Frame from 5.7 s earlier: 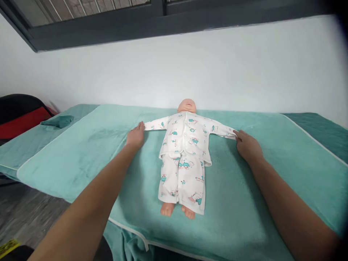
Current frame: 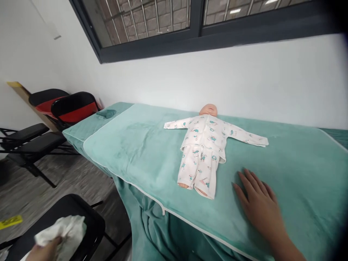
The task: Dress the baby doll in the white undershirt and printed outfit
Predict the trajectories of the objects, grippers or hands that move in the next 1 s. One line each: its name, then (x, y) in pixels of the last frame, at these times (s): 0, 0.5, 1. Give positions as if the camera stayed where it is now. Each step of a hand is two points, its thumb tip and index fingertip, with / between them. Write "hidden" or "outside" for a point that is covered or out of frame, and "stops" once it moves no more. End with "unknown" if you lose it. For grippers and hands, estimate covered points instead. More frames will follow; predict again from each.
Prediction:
crumpled white garment: hidden (111, 174) (178, 156)
right hand: (236, 187)/(238, 174) (188, 186)/(193, 159) (176, 158)/(182, 142)

